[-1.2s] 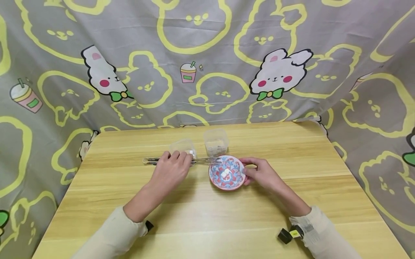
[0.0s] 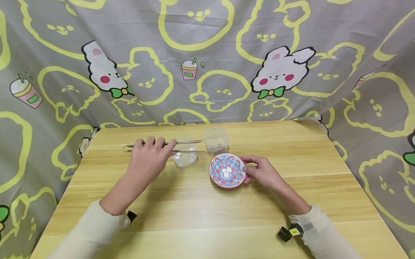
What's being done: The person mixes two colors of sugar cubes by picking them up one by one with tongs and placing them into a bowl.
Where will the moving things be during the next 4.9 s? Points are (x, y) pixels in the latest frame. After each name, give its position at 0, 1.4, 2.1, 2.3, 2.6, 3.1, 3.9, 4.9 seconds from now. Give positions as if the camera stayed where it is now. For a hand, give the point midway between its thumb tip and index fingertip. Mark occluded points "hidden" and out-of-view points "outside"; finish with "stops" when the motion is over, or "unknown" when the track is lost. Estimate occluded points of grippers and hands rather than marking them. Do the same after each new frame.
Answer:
metal tongs: (165, 147) (165, 146) (167, 146) (167, 146) (168, 146) (167, 146) (160, 149) (155, 152)
left hand: (172, 145) (162, 149) (167, 148) (167, 148) (168, 148) (166, 148) (160, 150) (159, 150)

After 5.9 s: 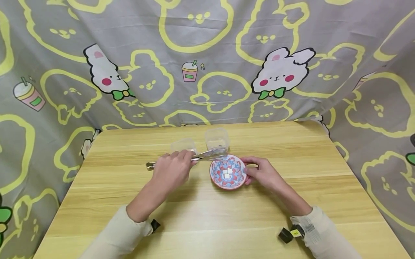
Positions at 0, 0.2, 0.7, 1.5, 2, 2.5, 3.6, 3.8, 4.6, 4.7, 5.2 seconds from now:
metal tongs: (187, 158) (192, 162) (194, 164) (186, 161) (173, 154) (159, 146) (163, 146) (166, 145) (175, 143) stops
white sugar cube: hidden (228, 156) (233, 171) stops
left hand: (193, 158) (198, 161) (201, 164) (194, 162) (183, 155) (169, 146) (164, 149) (169, 146) (177, 143) stops

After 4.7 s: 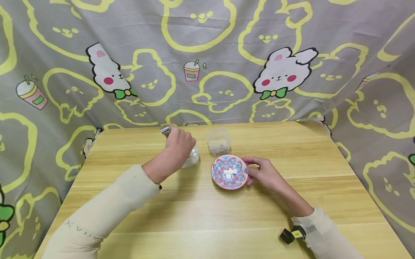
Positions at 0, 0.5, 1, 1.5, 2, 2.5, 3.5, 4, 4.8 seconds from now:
metal tongs: (177, 142) (175, 142) (169, 144) (162, 147) (160, 150) (164, 153) (190, 168) (190, 168) (172, 154)
left hand: (179, 143) (177, 144) (173, 147) (163, 148) (160, 150) (171, 150) (197, 168) (197, 169) (183, 151)

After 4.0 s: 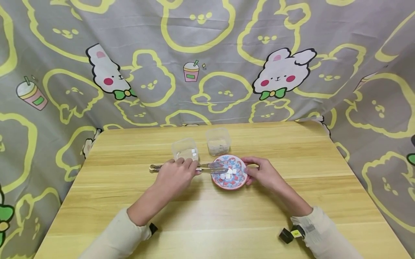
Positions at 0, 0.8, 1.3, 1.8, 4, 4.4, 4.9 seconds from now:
metal tongs: (189, 168) (172, 154) (162, 147) (155, 145) (173, 144) (170, 145) (164, 147)
left hand: (196, 169) (182, 151) (170, 144) (160, 151) (175, 148) (172, 149) (165, 148)

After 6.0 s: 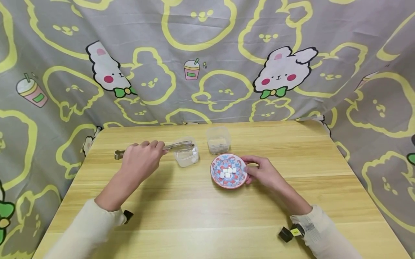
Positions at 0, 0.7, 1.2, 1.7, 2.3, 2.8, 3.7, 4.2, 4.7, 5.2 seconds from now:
metal tongs: (156, 150) (170, 156) (188, 161) (196, 167) (191, 163) (182, 158) (161, 146) (158, 142) (170, 140) (178, 139)
white sugar cube: hidden hidden (225, 160) (231, 168) (226, 171) stops
left hand: (160, 150) (175, 156) (193, 162) (200, 168) (196, 164) (189, 158) (168, 144) (159, 141) (170, 144) (176, 145)

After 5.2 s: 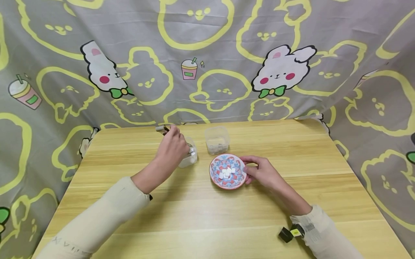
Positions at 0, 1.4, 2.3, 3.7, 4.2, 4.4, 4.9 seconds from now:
metal tongs: (176, 140) (160, 141) (170, 146) (188, 154) (170, 144) (162, 141) (159, 139)
white sugar cube: hidden (189, 148) (208, 150) (226, 181) stops
left hand: (174, 146) (163, 140) (177, 145) (195, 155) (179, 144) (172, 140) (161, 140)

